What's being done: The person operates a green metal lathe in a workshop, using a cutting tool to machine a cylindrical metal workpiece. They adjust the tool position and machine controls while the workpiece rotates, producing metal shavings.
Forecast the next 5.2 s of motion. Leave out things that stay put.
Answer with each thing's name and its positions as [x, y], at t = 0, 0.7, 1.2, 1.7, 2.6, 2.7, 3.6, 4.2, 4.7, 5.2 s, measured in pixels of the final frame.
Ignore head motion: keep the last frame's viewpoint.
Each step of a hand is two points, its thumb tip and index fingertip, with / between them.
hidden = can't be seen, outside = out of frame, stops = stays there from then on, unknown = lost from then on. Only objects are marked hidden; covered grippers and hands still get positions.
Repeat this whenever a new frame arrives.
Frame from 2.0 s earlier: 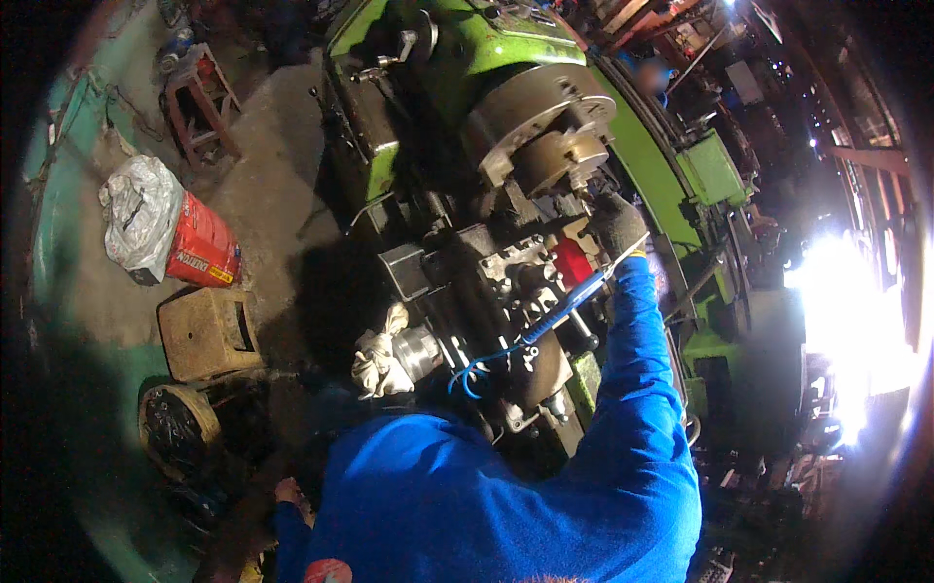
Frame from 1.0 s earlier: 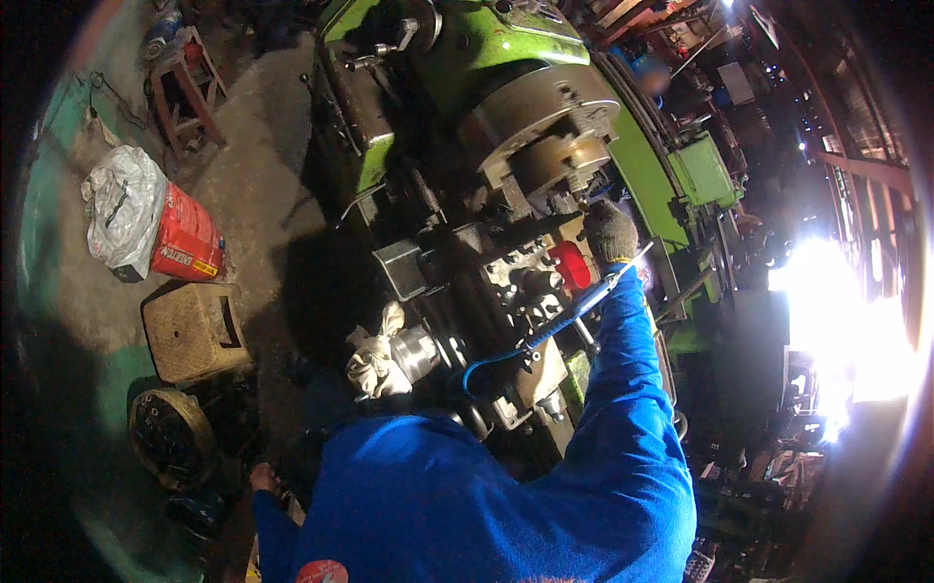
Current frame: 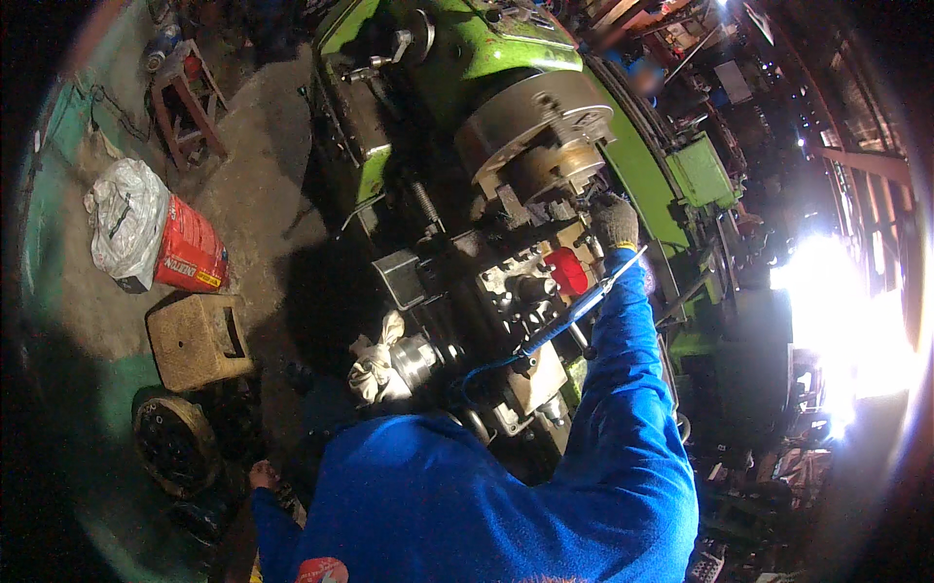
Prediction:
tailstock handwheel: [682, 427] [682, 427] [682, 427] [682, 427] [682, 427] [682, 427] [682, 427] [672, 429] [669, 436] [669, 444]
small coolant brush: [584, 207] [585, 182] [591, 183] [588, 181] [581, 200] [582, 201] hidden hidden hidden hidden
left hand: [262, 453]/[264, 453] [255, 447]/[252, 450] [257, 449]/[251, 446] [261, 455]/[253, 449] [259, 453]/[250, 444] [259, 454]/[250, 445] [303, 268]/[305, 256] [507, 296]/[535, 280] [517, 306]/[528, 288] [512, 306]/[526, 289]
right hand: [592, 206]/[598, 205] [605, 179]/[603, 183] [612, 184]/[610, 188] [607, 178]/[605, 185] [592, 200]/[594, 196] [593, 199]/[596, 196] [618, 299]/[611, 303] [677, 431]/[676, 439] [675, 436]/[676, 443] [675, 444]/[677, 451]

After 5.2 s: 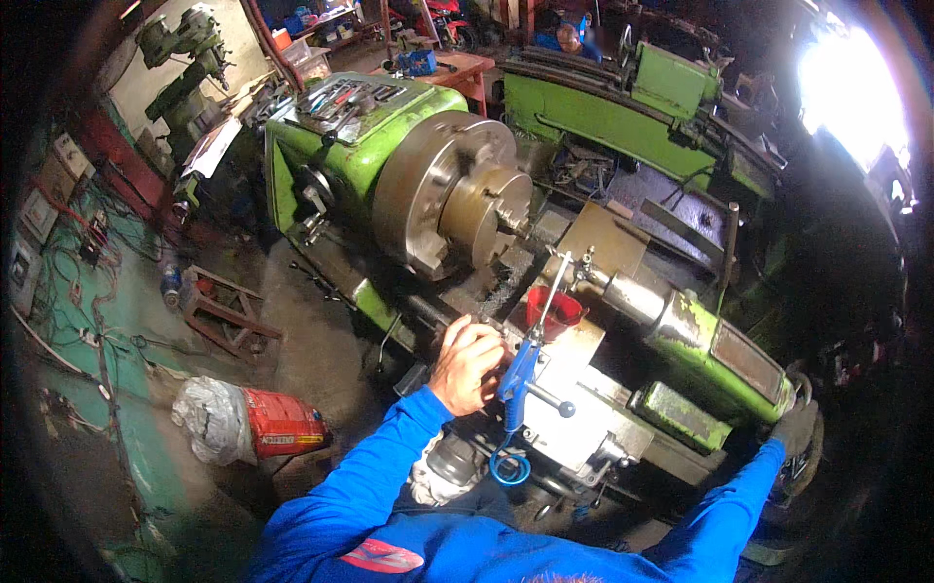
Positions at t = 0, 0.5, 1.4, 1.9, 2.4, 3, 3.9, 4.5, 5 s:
bent spindle control lever: [382, 347] [382, 347] [403, 339] [401, 329] [401, 357] [398, 339] [381, 336] stops
left hand: [498, 382]/[502, 360] [459, 351]/[455, 320] [396, 348]/[394, 367] [398, 334]/[402, 343] [404, 376]/[405, 377] [396, 348]/[397, 365] [339, 293]/[335, 291] [393, 174]/[393, 135] [397, 151]/[397, 121]
right hand: [803, 395]/[811, 399] [703, 348]/[710, 333] [631, 379]/[642, 380] [622, 375]/[638, 385] [651, 394]/[661, 395] [644, 382]/[662, 385] [595, 359]/[601, 359] [601, 358]/[605, 367] [626, 373]/[639, 387]

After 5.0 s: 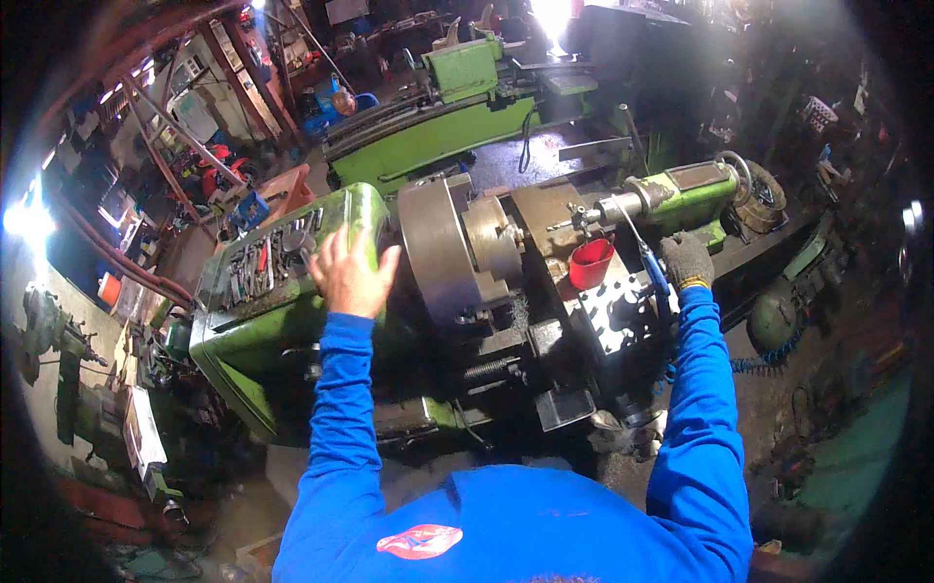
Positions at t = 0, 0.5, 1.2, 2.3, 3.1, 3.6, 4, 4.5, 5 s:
chuck key with long pipe handle: hidden hidden hidden [403, 436] [522, 220] [517, 202] [510, 197] [492, 219] [536, 202]
gear lever with black knob: [308, 262] [301, 264] [286, 282] stops
left hand: [391, 254]/[365, 230] [328, 277]/[326, 275] [382, 450]/[385, 450] [402, 444]/[410, 426] [463, 321]/[458, 288] [475, 205]/[476, 174] [466, 179]/[466, 175] [472, 190]/[470, 183] [506, 197]/[495, 181]
right hand: [669, 238]/[676, 242] [672, 242]/[674, 240] [689, 227]/[692, 223] [449, 433]/[427, 393] [591, 270]/[602, 257] [558, 224]/[564, 216] [601, 264]/[589, 227] [549, 320]/[547, 277] [620, 269]/[631, 267]

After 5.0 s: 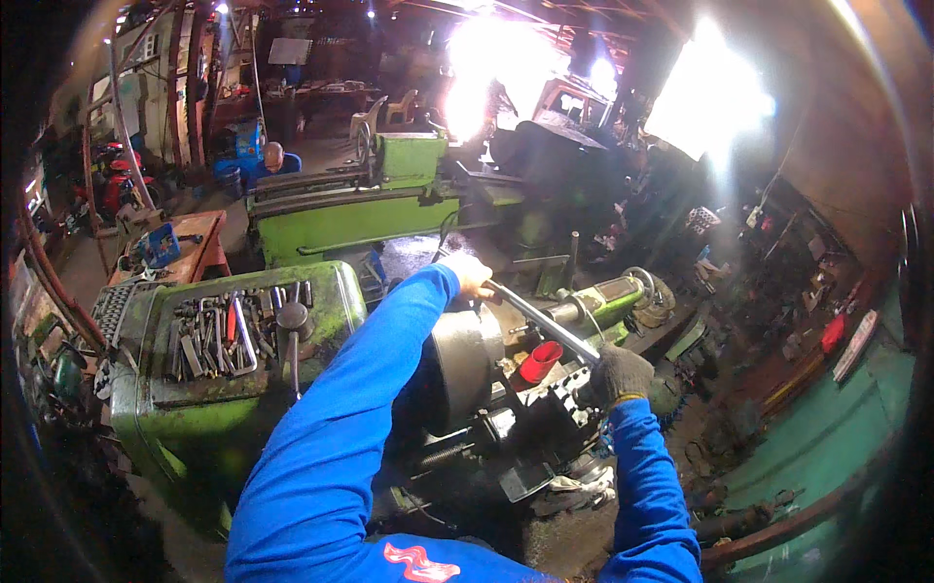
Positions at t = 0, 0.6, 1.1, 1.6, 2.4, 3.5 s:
chuck key with long pipe handle: [528, 310] [518, 276] [506, 259] [446, 264] [515, 298] [508, 272]
small cylindrical metal workpiece: [500, 337] [500, 337] [500, 337] [500, 337] [482, 343] [502, 408]
left hand: [495, 303]/[478, 286] [503, 279]/[477, 275] [497, 284]/[473, 272] [495, 295]/[476, 261] [478, 294]/[468, 276] [490, 286]/[477, 279]
right hand: [602, 362]/[607, 361] [599, 300]/[607, 296] [552, 243]/[556, 228] [517, 355]/[510, 357] [493, 335]/[485, 333] [502, 407]/[506, 397]

